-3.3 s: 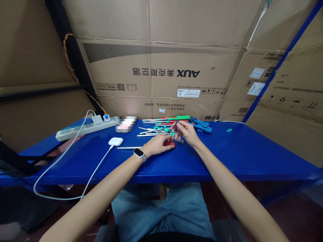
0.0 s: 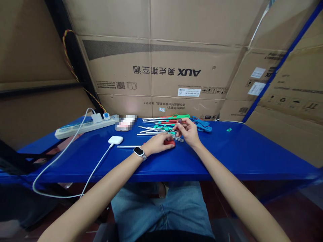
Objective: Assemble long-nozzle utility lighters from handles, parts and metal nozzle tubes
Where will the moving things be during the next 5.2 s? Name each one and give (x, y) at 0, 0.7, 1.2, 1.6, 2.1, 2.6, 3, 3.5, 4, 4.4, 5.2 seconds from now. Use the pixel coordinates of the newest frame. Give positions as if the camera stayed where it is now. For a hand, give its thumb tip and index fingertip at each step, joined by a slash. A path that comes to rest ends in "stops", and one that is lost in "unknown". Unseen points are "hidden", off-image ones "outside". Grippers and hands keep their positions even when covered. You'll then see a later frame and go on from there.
red utility lighter: (166, 143) (166, 143) (166, 143) (166, 143) (166, 143) (167, 144) (163, 145) (161, 142) (158, 142) (159, 148) (166, 146)
small screwdriver: (177, 125) (177, 125) (177, 125) (177, 125) (177, 124) (184, 122) (191, 148) hidden hidden hidden hidden
left hand: (174, 146)/(173, 143) (174, 146)/(173, 142) (174, 146)/(173, 143) (174, 146)/(173, 143) (174, 146)/(172, 143) (174, 142)/(173, 143) (171, 143)/(172, 145) (172, 142)/(172, 140) (171, 138)/(171, 139) (172, 138)/(171, 139) (172, 153)/(169, 148)
right hand: (177, 123)/(179, 124) (177, 124)/(178, 125) (172, 126)/(179, 126) (171, 125)/(177, 126) (172, 126)/(175, 125) (183, 119)/(182, 123) (185, 139)/(189, 142) (174, 141)/(175, 134) (169, 144)/(170, 142) (172, 143)/(172, 144) (171, 145)/(176, 148)

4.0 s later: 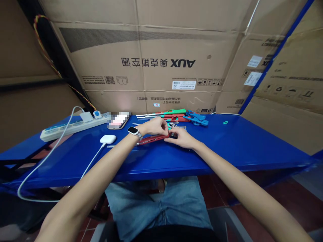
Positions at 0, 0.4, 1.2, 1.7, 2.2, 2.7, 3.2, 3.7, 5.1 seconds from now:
red utility lighter: (153, 139) (154, 145) (161, 143) (162, 143) (155, 144) (155, 144) (153, 139) (169, 136) (160, 132)
left hand: (166, 135)/(166, 135) (167, 134)/(166, 135) (167, 149)/(164, 144) (168, 149)/(162, 144) (160, 130)/(158, 129) (144, 128)/(144, 133) (145, 133)/(143, 127) (159, 127)/(158, 132) (158, 113)/(156, 122)
right hand: (164, 140)/(166, 139) (167, 139)/(167, 140) (167, 141)/(172, 144) (168, 142)/(170, 142) (168, 133)/(167, 135) (152, 133)/(153, 132) (151, 142)/(151, 138) (159, 125)/(162, 127) (165, 111)/(164, 115)

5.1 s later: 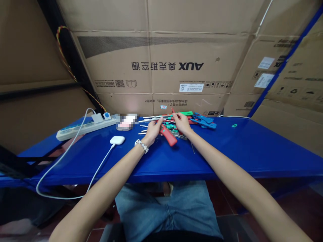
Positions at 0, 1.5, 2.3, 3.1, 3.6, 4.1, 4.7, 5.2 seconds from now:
red utility lighter: (167, 134) (155, 137) (204, 130) (221, 112) (207, 115) (207, 113) (217, 118) (214, 124)
left hand: (165, 115)/(163, 124) (169, 117)/(161, 126) (182, 105)/(181, 117) (194, 114)/(191, 114) (191, 125)/(189, 127) (190, 127)/(187, 128) (161, 126)/(160, 129) (174, 137)/(175, 132)
right hand: (173, 113)/(171, 117) (170, 124)/(171, 123) (185, 132)/(182, 125) (206, 119)/(203, 114) (197, 120)/(196, 112) (196, 116)/(202, 111) (196, 118)/(195, 119) (185, 122)/(184, 120)

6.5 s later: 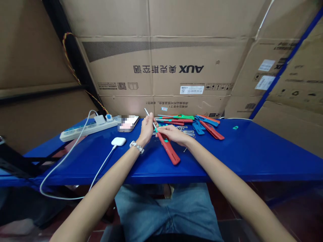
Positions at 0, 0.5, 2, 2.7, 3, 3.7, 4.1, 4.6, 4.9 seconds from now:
red utility lighter: (167, 146) (169, 147) (175, 147) (177, 144) (178, 144) (181, 141) (180, 141) stops
green plastic nozzle collar: (156, 130) (159, 131) (161, 125) (158, 109) (159, 111) (163, 128) (165, 137) stops
left hand: (153, 111)/(154, 121) (157, 113)/(158, 123) (163, 114)/(163, 125) (157, 108)/(158, 110) (160, 105)/(163, 112) (159, 118)/(156, 126) (161, 135)/(162, 136) (170, 145)/(167, 146) (166, 135)/(164, 136)
right hand: (154, 129)/(158, 137) (157, 131)/(158, 136) (160, 126)/(160, 133) (164, 126)/(163, 131) (165, 126)/(164, 132) (171, 120)/(169, 125) (175, 123)/(171, 121) (176, 123)/(172, 121) (175, 126)/(169, 122)

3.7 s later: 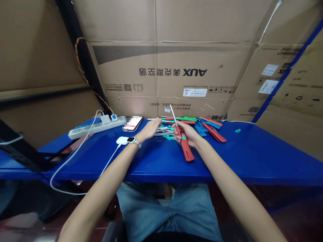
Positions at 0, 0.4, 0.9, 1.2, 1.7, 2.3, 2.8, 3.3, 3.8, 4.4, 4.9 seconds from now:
red utility lighter: (184, 142) (182, 141) (181, 141) (181, 141) (177, 135) (175, 135) (175, 135) (169, 128) (170, 129) (170, 128) (171, 126)
green plastic nozzle collar: (166, 129) (168, 137) stops
left hand: (162, 119)/(160, 126) (164, 135)/(165, 137) (172, 146)/(169, 147) (168, 136)/(167, 136) (180, 133)/(175, 125) (176, 131)/(174, 127) (176, 128)/(174, 128) (169, 123)/(168, 124) (168, 123)/(169, 125) (167, 124)/(167, 126) (170, 122)/(170, 122)
right hand: (174, 122)/(172, 126) (178, 124)/(174, 123) (178, 124)/(175, 122) (177, 127)/(172, 123) (174, 122)/(176, 118) (170, 125)/(170, 119) (169, 125)/(168, 121) (167, 131)/(167, 125) (168, 129)/(168, 129) (168, 131)/(168, 131) (169, 127)/(169, 128)

